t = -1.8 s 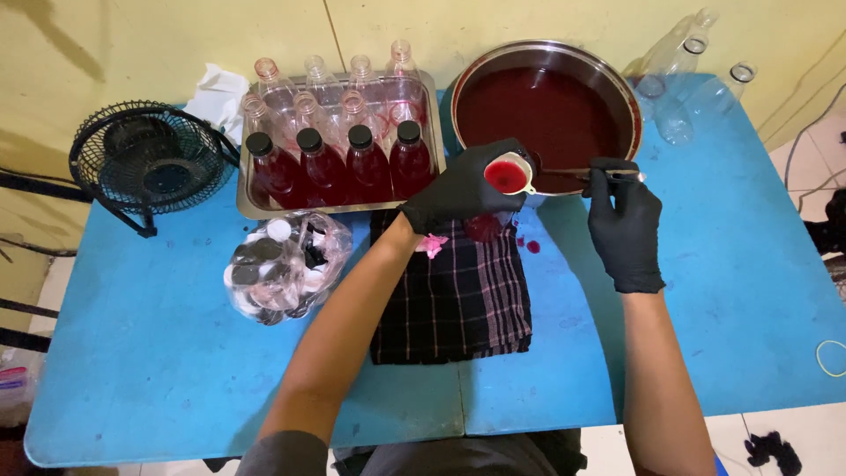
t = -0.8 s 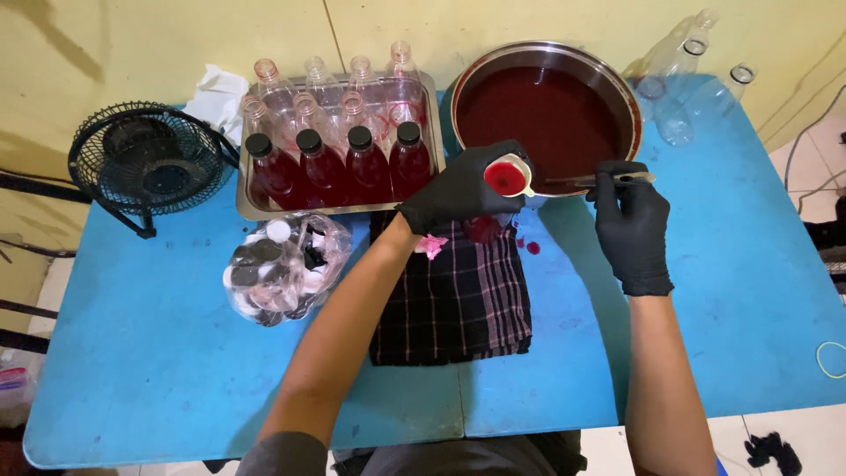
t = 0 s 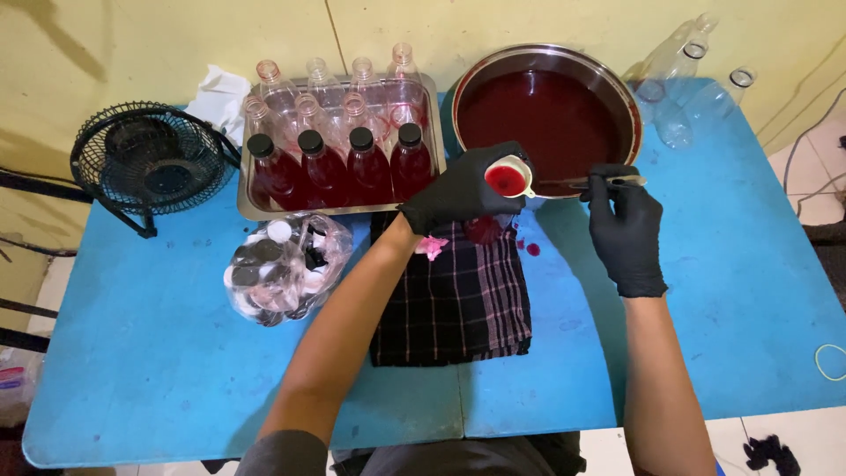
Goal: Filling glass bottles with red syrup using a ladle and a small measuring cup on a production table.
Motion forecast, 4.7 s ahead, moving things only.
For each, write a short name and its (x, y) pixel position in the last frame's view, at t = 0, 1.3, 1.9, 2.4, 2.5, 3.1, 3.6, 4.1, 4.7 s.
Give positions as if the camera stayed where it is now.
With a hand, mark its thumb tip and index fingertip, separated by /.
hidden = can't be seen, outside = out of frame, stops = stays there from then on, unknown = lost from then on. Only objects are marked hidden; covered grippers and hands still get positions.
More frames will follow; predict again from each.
metal ladle: (570, 182) (570, 183) (566, 183) (571, 180) (569, 179) (570, 179) (569, 180) (566, 177) (582, 169)
left hand: (533, 208)/(529, 176) (531, 212)/(530, 172) (531, 210)/(530, 171) (532, 210)/(528, 172) (532, 213)/(528, 174) (533, 211)/(528, 173) (532, 213)/(526, 175) (533, 209)/(528, 173) (540, 222)/(542, 154)
right hand: (598, 173)/(587, 177) (596, 177)/(588, 176) (595, 178)/(586, 175) (601, 175)/(591, 176) (598, 175)/(587, 178) (601, 176)/(592, 175) (598, 177)/(589, 178) (596, 175)/(588, 173) (622, 167)/(611, 163)

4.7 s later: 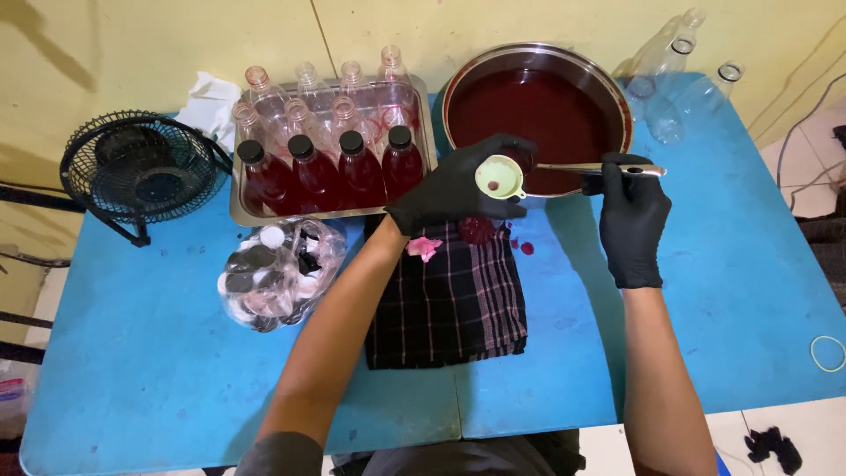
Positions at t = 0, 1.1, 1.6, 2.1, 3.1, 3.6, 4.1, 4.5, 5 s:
metal ladle: (572, 167) (579, 166) (587, 154) (610, 137) (615, 159) (592, 192) (621, 139) (578, 156) (562, 161)
left hand: (531, 221)/(531, 153) (531, 206)/(529, 165) (525, 212)/(522, 167) (524, 209)/(521, 178) (520, 208)/(522, 174) (517, 209)/(518, 179) (523, 208)/(520, 180) (521, 209)/(521, 173) (522, 205)/(522, 173)
right hand: (612, 164)/(601, 160) (621, 162)/(612, 161) (636, 150)/(626, 146) (670, 131)/(665, 132) (692, 153)/(673, 157) (650, 216)/(643, 211) (680, 159)/(671, 157) (612, 154)/(601, 157) (589, 158)/(579, 167)

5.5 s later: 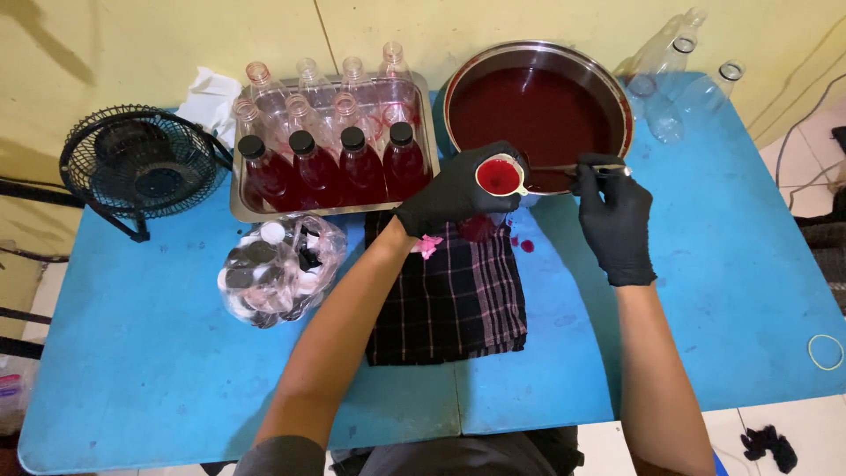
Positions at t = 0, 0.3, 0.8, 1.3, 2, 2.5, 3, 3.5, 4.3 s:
right hand: (584, 162)/(574, 173) (599, 162)/(590, 163) (590, 164)/(582, 158) (589, 166)/(581, 162) (588, 167)/(580, 162) (591, 166)/(580, 174) (587, 166)/(578, 163) (577, 169)/(569, 163) (580, 167)/(570, 161)

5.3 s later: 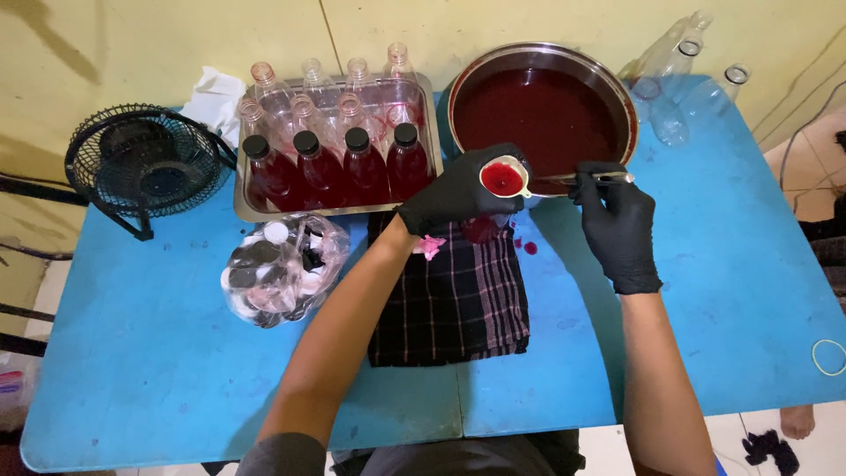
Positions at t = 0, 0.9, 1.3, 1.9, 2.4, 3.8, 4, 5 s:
metal ladle: (562, 177) (552, 173) (564, 176) (562, 173) (557, 170) (556, 171) (564, 178) (592, 164)
left hand: (526, 209)/(526, 171) (525, 206)/(527, 170) (526, 207)/(527, 169) (526, 207)/(528, 169) (530, 208)/(527, 174) (531, 211)/(530, 169) (532, 214)/(531, 169) (537, 207)/(538, 158)
right hand: (587, 174)/(579, 171) (575, 173)/(568, 169) (590, 172)/(581, 173) (588, 171)/(581, 168) (582, 169)/(575, 167) (584, 173)/(577, 170) (595, 172)/(584, 174) (620, 169)/(615, 163)

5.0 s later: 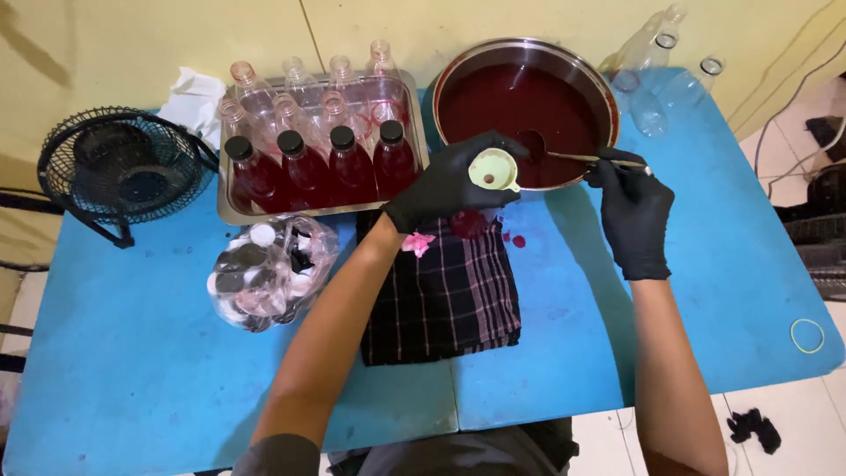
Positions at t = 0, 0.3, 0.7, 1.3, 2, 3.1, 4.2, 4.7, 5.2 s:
metal ladle: (576, 156) (579, 158) (585, 156) (591, 155) (588, 159) (619, 138) (577, 204) (568, 143) (552, 165)
left hand: (524, 200)/(524, 151) (522, 199)/(520, 158) (520, 197)/(517, 161) (522, 199)/(521, 152) (520, 209)/(523, 157) (516, 198)/(515, 170) (516, 198)/(511, 184) (513, 201)/(514, 162) (515, 201)/(516, 161)
right hand: (604, 160)/(599, 154) (611, 155)/(596, 160) (631, 158)/(623, 153) (635, 159)/(622, 156) (637, 162)/(627, 157) (694, 126)/(684, 134) (627, 246)/(620, 234) (598, 144)/(593, 143) (576, 160)/(573, 156)

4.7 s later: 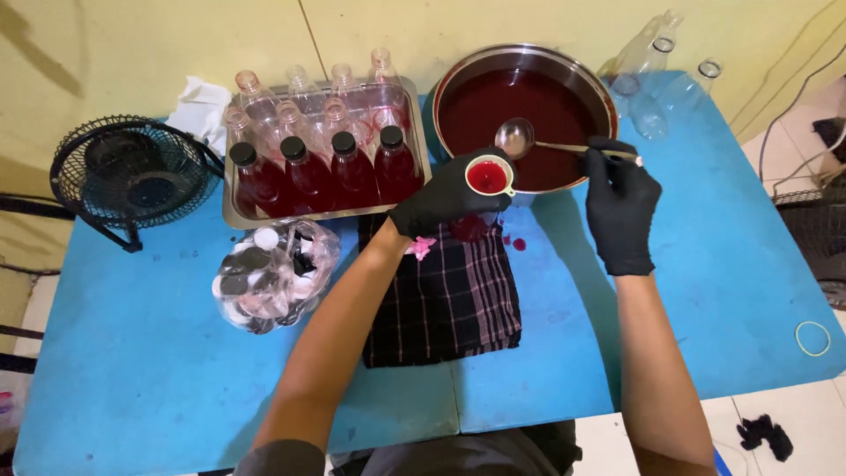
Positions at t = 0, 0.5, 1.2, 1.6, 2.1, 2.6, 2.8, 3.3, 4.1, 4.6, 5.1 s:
metal ladle: (564, 147) (550, 169) (549, 167) (557, 171) (552, 166) (544, 167) (555, 168) (538, 166) (539, 145) (557, 135) (521, 133)
right hand: (593, 148)/(589, 147) (573, 163)/(570, 160) (574, 165)/(568, 162) (587, 165)/(578, 163) (578, 165)/(569, 161) (571, 167)/(563, 161) (579, 168)/(572, 162) (560, 170)/(555, 165) (550, 133)/(552, 148) (571, 112)/(575, 139) (527, 118)/(533, 139)

